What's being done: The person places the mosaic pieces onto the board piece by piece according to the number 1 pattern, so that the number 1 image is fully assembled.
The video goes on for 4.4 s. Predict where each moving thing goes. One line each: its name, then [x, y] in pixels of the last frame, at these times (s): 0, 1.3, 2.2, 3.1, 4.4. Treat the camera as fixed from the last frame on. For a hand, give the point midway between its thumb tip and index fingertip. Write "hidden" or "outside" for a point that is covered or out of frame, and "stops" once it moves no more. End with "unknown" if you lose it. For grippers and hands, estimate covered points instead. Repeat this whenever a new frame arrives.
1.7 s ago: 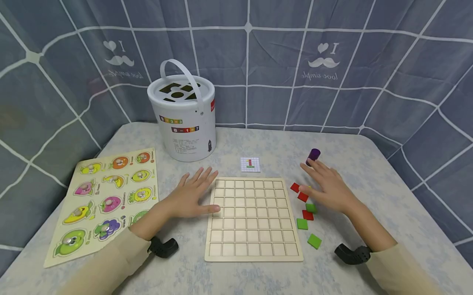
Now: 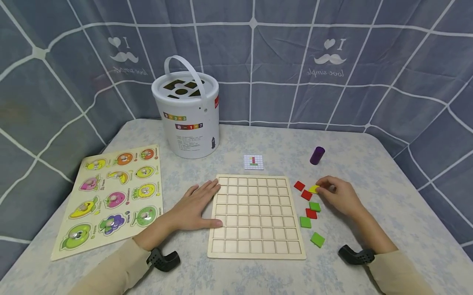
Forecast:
yellow triangle tile: [313, 189] [289, 182] [265, 179] [244, 187] [243, 190]
right hand: [315, 188] [291, 180] [265, 178] [244, 186] [242, 190]

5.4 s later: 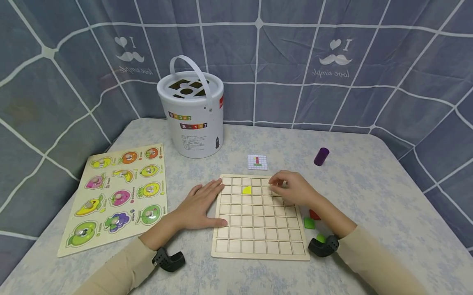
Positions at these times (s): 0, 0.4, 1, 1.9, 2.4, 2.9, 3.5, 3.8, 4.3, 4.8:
red square tile: hidden hidden [302, 186] [303, 186] [302, 188] [298, 185] [281, 181] [274, 181] [259, 186] [257, 189]
right hand: [267, 187] [283, 185] [300, 184] [301, 187] [301, 186] [295, 183] [279, 179] [271, 179] [255, 185] [252, 188]

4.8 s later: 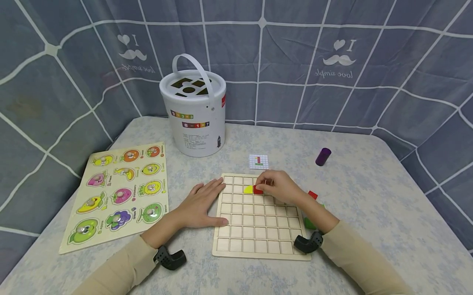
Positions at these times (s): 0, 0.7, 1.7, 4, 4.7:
right hand: [254, 188] [254, 189] [266, 185] [309, 195] [309, 193]

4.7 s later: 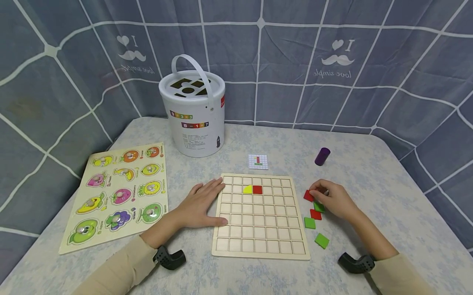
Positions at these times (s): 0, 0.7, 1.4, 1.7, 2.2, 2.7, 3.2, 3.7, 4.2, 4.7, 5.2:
red square tile: [309, 196] [295, 192] [276, 189] [268, 191] [259, 197] stops
right hand: [308, 193] [293, 188] [273, 187] [266, 189] [256, 195] [255, 197] [255, 198] [255, 199] [257, 199] [270, 200] [291, 201]

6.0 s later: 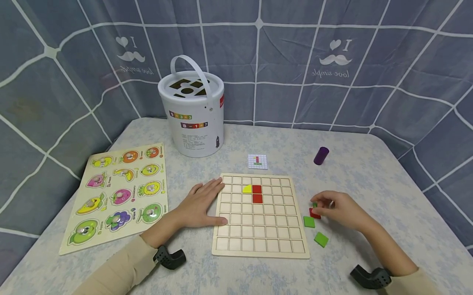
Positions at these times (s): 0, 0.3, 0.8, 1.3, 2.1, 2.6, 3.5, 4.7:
red square tile: [314, 213] [314, 212] [314, 211] [316, 209] [296, 206] [277, 206] [259, 208] [258, 208]
right hand: [309, 207] [311, 214] [311, 214] [312, 214] [295, 205] [276, 204] [254, 208] [257, 210]

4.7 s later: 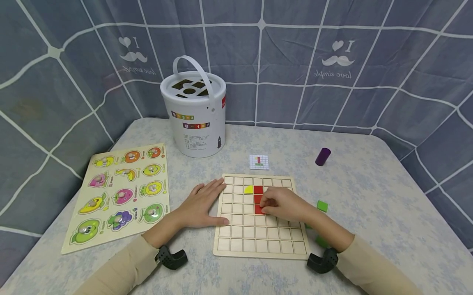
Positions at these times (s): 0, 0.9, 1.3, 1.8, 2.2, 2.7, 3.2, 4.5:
green square tile: [322, 206] [322, 206] [322, 206] [322, 205] [323, 205] [322, 207] [317, 206] [281, 203]
right hand: [259, 211] [296, 205] [312, 201] [319, 204] [319, 208] [319, 205] [315, 203] [278, 203]

